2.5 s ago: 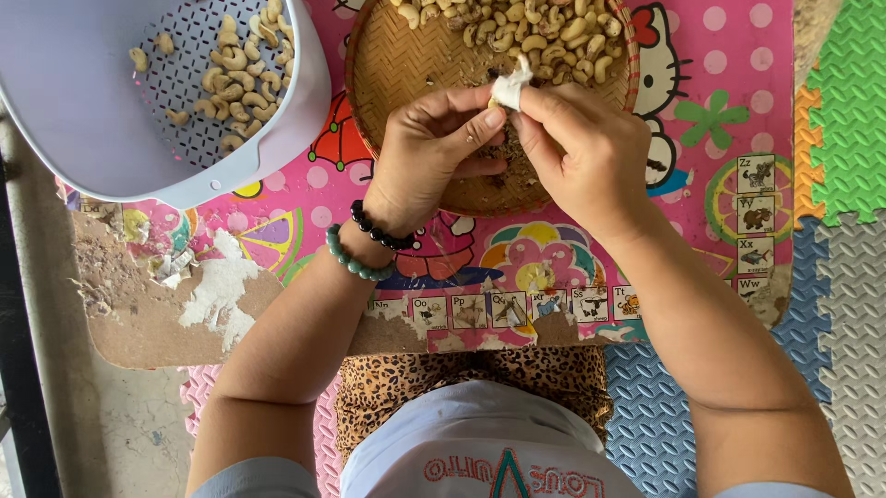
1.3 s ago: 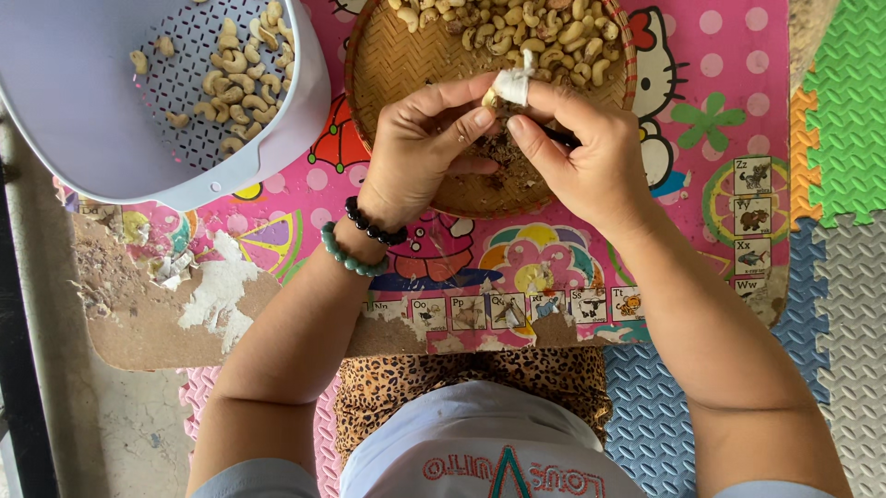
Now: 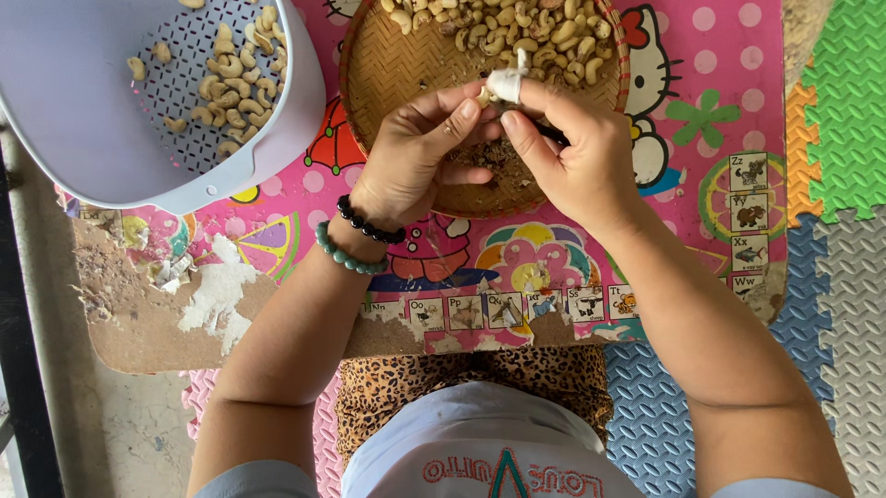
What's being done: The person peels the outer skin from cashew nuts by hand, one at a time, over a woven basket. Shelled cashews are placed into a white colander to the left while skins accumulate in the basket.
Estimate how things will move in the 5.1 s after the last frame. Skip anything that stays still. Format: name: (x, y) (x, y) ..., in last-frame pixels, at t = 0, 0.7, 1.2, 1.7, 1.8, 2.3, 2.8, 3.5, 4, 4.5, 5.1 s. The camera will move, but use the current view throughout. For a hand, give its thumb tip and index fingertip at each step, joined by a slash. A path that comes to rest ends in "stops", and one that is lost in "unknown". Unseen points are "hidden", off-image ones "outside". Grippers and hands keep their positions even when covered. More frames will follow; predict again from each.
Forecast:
pale cashew nut: (486, 95) (482, 91) (471, 98) (352, 23) hidden hidden hidden hidden hidden hidden hidden
small black-handled peeling knife: (540, 126) (538, 125) (551, 121) (552, 96) (553, 96) (548, 99) (550, 95) (548, 103) (543, 111) (541, 112) (553, 104)
left hand: (472, 112)/(487, 88) (472, 113)/(484, 89) (468, 108)/(490, 77) (309, 38)/(340, 47) outside (467, 26)/(454, 29) (469, 37)/(450, 42) (486, 85)/(492, 57) (479, 83)/(481, 68) (477, 82)/(472, 75) (487, 92)/(495, 58)
right hand: (513, 113)/(506, 82) (509, 114)/(504, 83) (520, 102)/(518, 50) (537, 90)/(534, 63) (538, 90)/(536, 61) (536, 90)/(537, 66) (538, 84)/(538, 62) (520, 93)/(520, 57) (513, 98)/(509, 66) (508, 103)/(505, 66) (525, 89)/(521, 59)

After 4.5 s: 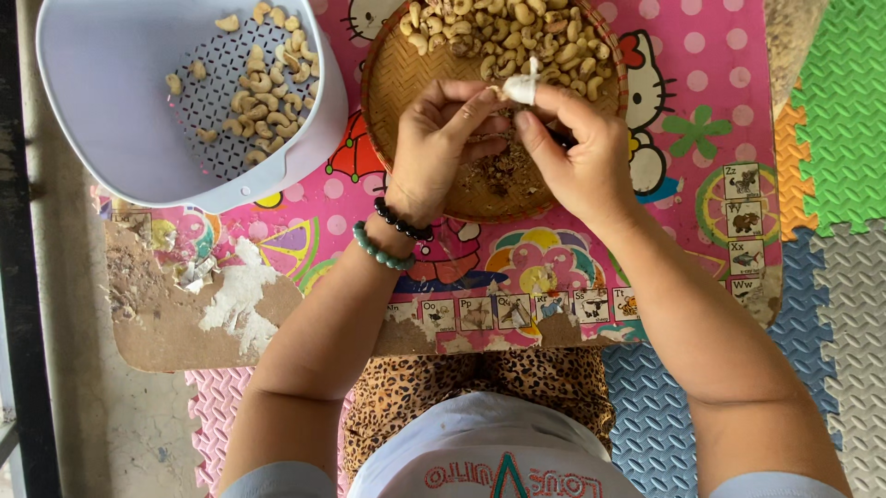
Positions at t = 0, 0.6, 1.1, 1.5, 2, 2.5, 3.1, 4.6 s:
left hand: (488, 101)/(484, 95) (498, 110)/(505, 80) (505, 117)/(500, 81) (508, 119)/(498, 93) (508, 107)/(503, 87) (510, 107)/(504, 78) (507, 108)/(505, 89) (509, 120)/(497, 107)
right hand: (518, 119)/(515, 86) (533, 107)/(529, 80) (527, 113)/(521, 84) (527, 113)/(517, 92) (543, 100)/(526, 87) (525, 109)/(516, 85) (531, 102)/(519, 90) (532, 108)/(525, 82)

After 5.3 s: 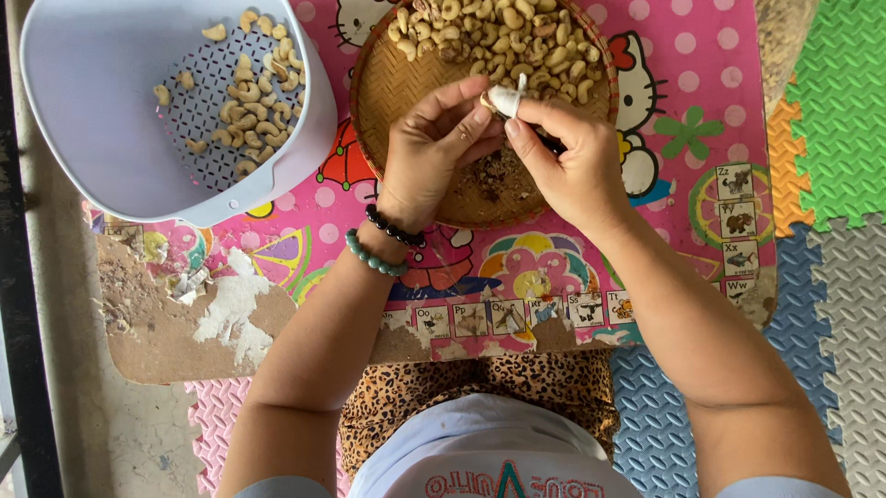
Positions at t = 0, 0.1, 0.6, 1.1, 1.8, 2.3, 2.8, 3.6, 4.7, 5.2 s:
left hand: (485, 118)/(484, 82) (485, 117)/(487, 88) (487, 117)/(488, 99) (486, 118)/(495, 95) (488, 119)/(497, 94) (488, 122)/(497, 97) (488, 121)/(494, 101) (493, 125)/(496, 108) (495, 125)/(498, 109) (491, 123)/(498, 100)

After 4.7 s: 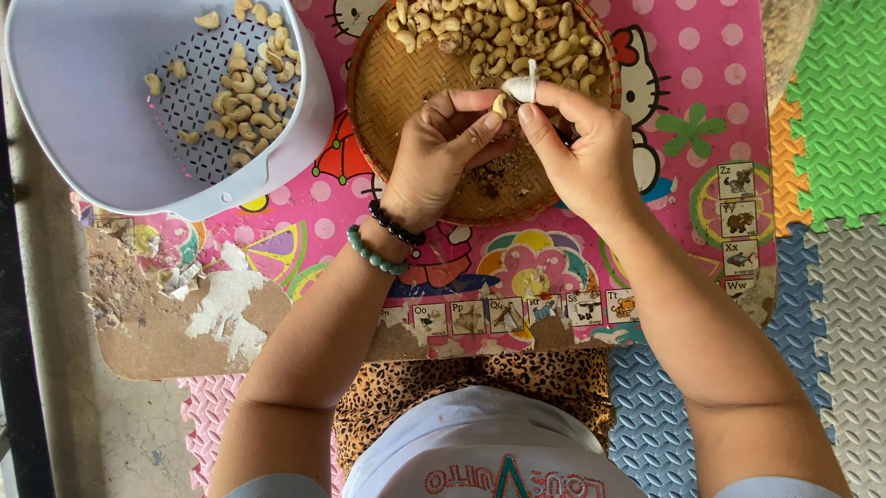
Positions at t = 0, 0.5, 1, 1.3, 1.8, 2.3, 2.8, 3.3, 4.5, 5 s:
left hand: (497, 119)/(499, 102) (493, 116)/(500, 93) (490, 114)/(502, 88) (491, 116)/(501, 90) (496, 118)/(502, 96) (496, 117)/(502, 95) (495, 116)/(501, 95) (491, 114)/(499, 89) (495, 117)/(498, 92) (487, 109)/(486, 90)

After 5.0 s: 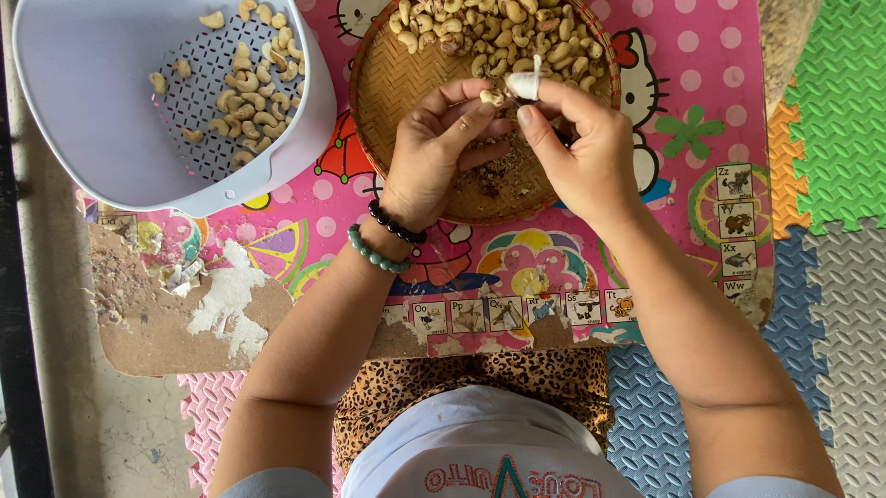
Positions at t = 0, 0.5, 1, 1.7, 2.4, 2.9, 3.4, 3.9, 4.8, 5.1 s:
right hand: (523, 111)/(520, 79) (518, 113)/(514, 86) (518, 112)/(511, 86) (520, 115)/(515, 101) (522, 110)/(515, 100) (516, 121)/(511, 96) (514, 122)/(512, 111) (515, 116)/(515, 108) (513, 120)/(510, 100) (513, 117)/(512, 99)

